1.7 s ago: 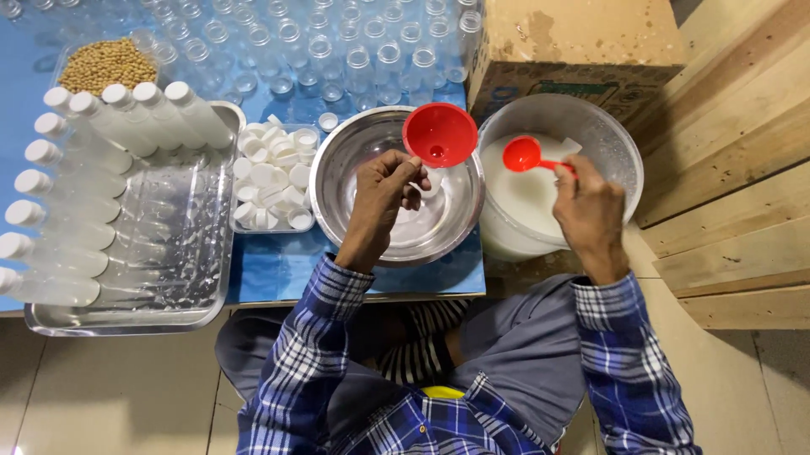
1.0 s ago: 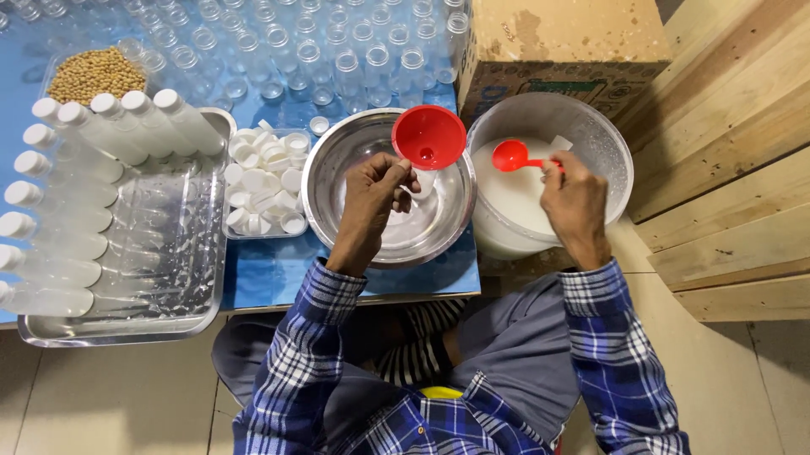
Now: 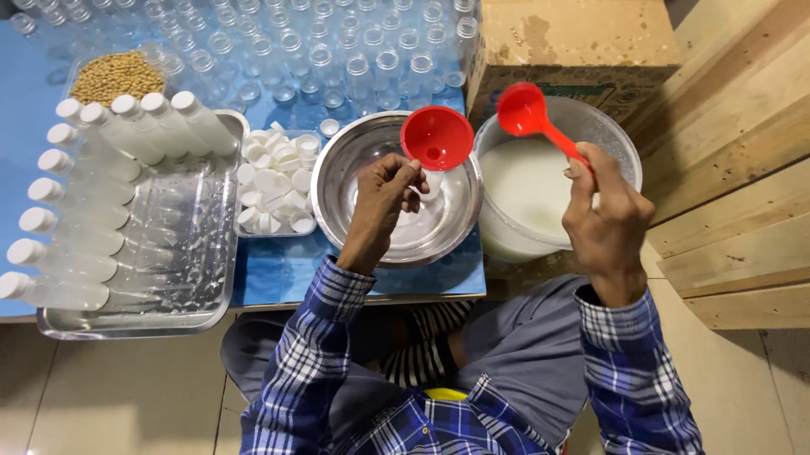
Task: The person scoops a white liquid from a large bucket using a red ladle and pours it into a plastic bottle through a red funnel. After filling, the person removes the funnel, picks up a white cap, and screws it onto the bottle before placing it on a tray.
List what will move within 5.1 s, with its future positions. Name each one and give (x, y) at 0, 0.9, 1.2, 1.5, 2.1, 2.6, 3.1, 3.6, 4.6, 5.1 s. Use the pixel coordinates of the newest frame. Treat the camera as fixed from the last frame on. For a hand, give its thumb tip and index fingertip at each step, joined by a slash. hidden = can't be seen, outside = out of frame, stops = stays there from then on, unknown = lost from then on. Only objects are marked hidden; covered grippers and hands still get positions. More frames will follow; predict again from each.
red plastic ladle: (542, 124) (538, 141) (483, 116) (513, 116) (525, 171) (539, 159) (515, 114) (464, 125) (542, 165) (512, 119)
right hand: (577, 159)/(578, 151) (582, 146)/(580, 143) (530, 171)/(530, 153) (550, 170)/(552, 154) (540, 171)/(543, 168) (565, 160)/(566, 158) (581, 126)/(576, 120) (520, 179)/(507, 161) (565, 164)/(567, 162) (580, 133)/(579, 127)

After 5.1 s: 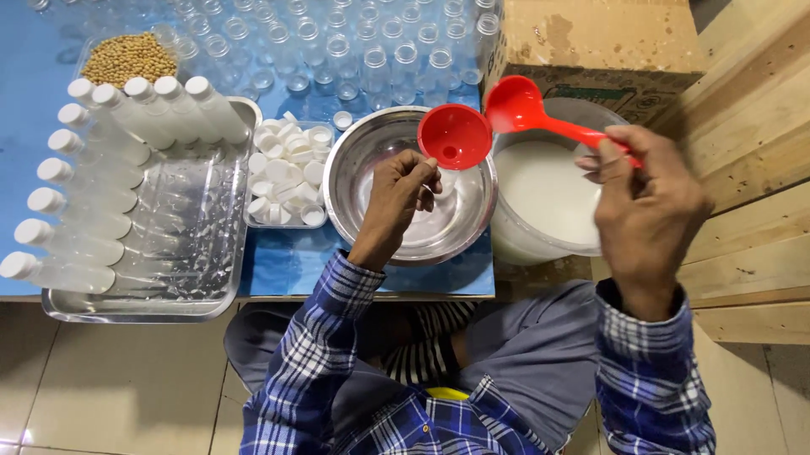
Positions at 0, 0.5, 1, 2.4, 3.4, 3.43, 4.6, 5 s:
red plastic ladle: (539, 120) (484, 135) (545, 174) (480, 142) (536, 179) (537, 179) (524, 112) (538, 174)
right hand: (609, 138)/(609, 132) (520, 184)/(509, 176) (568, 176)/(572, 171) (548, 179)/(550, 164) (556, 177)/(561, 175) (559, 176)/(563, 174) (570, 167)/(572, 153) (560, 173)/(563, 170)

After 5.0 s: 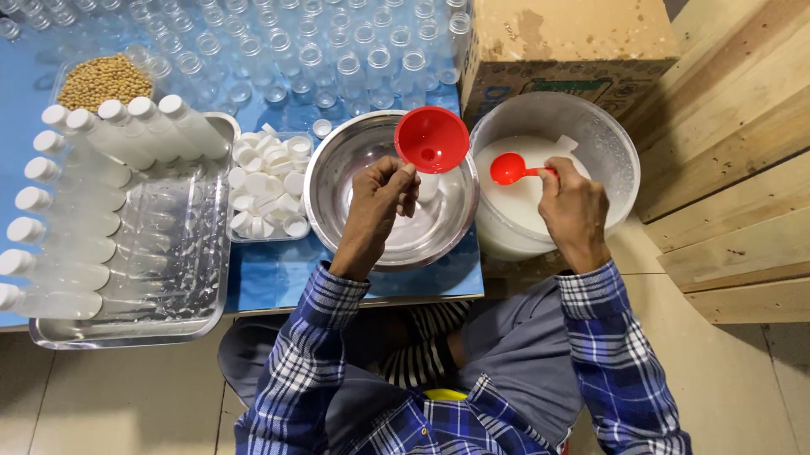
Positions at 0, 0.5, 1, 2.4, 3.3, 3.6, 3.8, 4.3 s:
red plastic ladle: (521, 171) (519, 175) (519, 174) (482, 106) (524, 160) (516, 165) (514, 166) (543, 146)
right hand: (543, 168)/(546, 165) (539, 173)/(543, 169) (541, 173)/(545, 170) (539, 138)/(541, 121) (542, 161)/(547, 158) (530, 164)/(535, 160) (530, 164)/(535, 160) (568, 146)/(572, 145)

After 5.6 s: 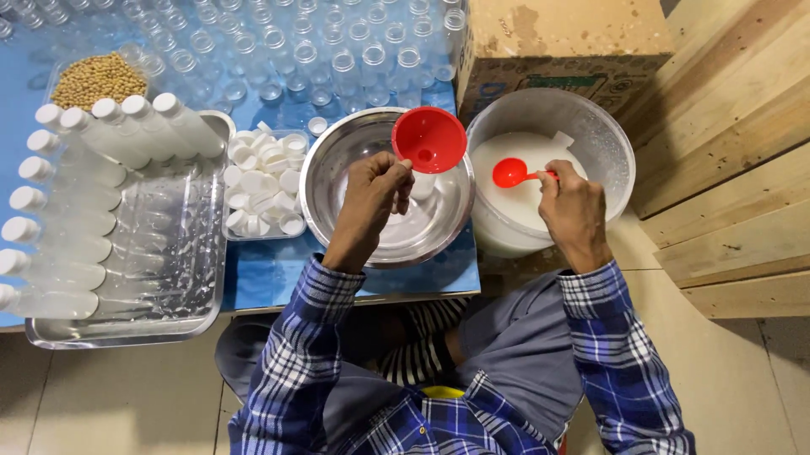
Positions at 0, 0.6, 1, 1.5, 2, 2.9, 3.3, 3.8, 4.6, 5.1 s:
red plastic ladle: (523, 174) (524, 177) (524, 174) (517, 120) (472, 115) (522, 171) (527, 131) (452, 140) (520, 175) (523, 168)
right hand: (542, 172)/(548, 170) (538, 176)/(545, 174) (540, 174)/(547, 172) (586, 126)/(582, 124) (521, 181)/(513, 164) (539, 171)/(544, 167) (589, 131)/(587, 132) (499, 182)/(484, 172) (536, 174)/(542, 170) (548, 170)/(552, 167)

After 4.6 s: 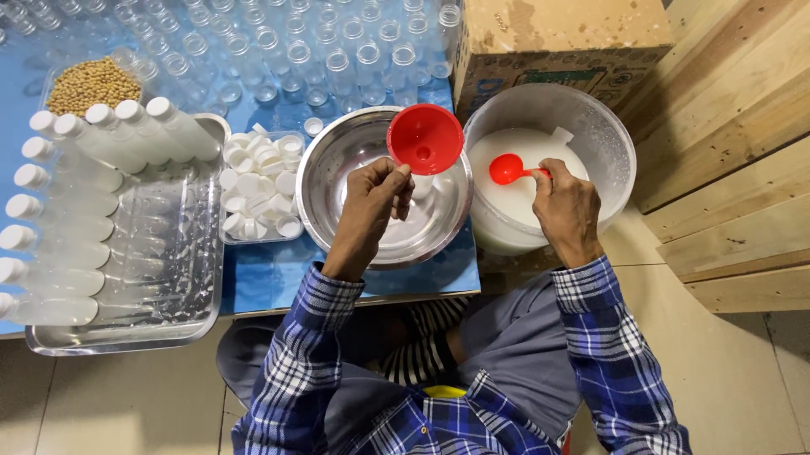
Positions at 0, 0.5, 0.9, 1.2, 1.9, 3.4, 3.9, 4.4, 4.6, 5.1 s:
red plastic ladle: (519, 171) (522, 164) (500, 111) (450, 136) (517, 168) (454, 131) (516, 163) (512, 169) (514, 164) (454, 117)
right hand: (536, 169)/(542, 166) (547, 165)/(552, 162) (573, 126)/(573, 122) (484, 172)/(474, 175) (537, 169)/(542, 163) (507, 180)/(489, 165) (535, 164)/(541, 157) (528, 170)/(533, 164) (537, 163)/(542, 158) (506, 163)/(509, 138)

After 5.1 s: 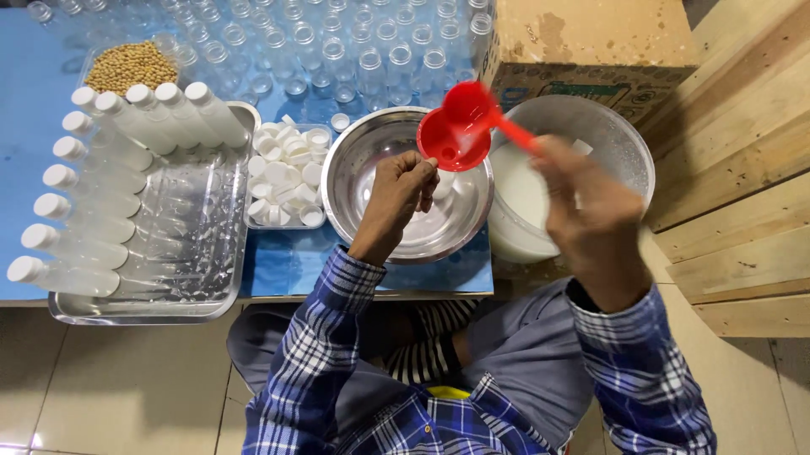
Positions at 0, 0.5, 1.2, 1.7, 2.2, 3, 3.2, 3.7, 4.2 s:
red plastic ladle: (492, 118) (551, 151) (534, 179) (547, 156) (473, 140) (533, 174) (532, 176) (537, 168) (480, 127)
right hand: (538, 165)/(545, 140) (581, 168)/(589, 162) (552, 181)/(557, 176) (587, 159)/(588, 156) (508, 177)/(488, 170) (549, 173)/(555, 169) (548, 176)/(553, 171) (568, 167)/(570, 165) (525, 174)/(514, 156)

